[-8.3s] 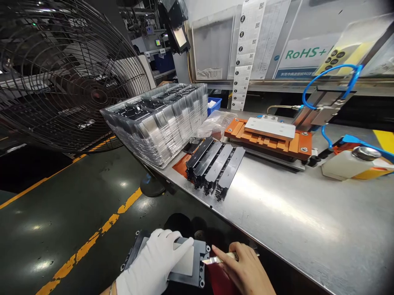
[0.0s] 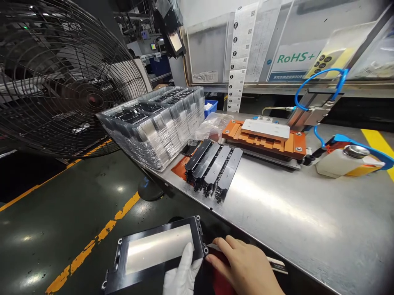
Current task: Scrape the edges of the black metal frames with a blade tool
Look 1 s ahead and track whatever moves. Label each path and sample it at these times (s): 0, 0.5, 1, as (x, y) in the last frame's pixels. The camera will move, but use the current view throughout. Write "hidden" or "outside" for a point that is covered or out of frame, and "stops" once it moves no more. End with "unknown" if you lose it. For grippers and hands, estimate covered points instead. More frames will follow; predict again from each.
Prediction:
black metal frame with silver panel: (158, 252) (159, 248) (161, 244)

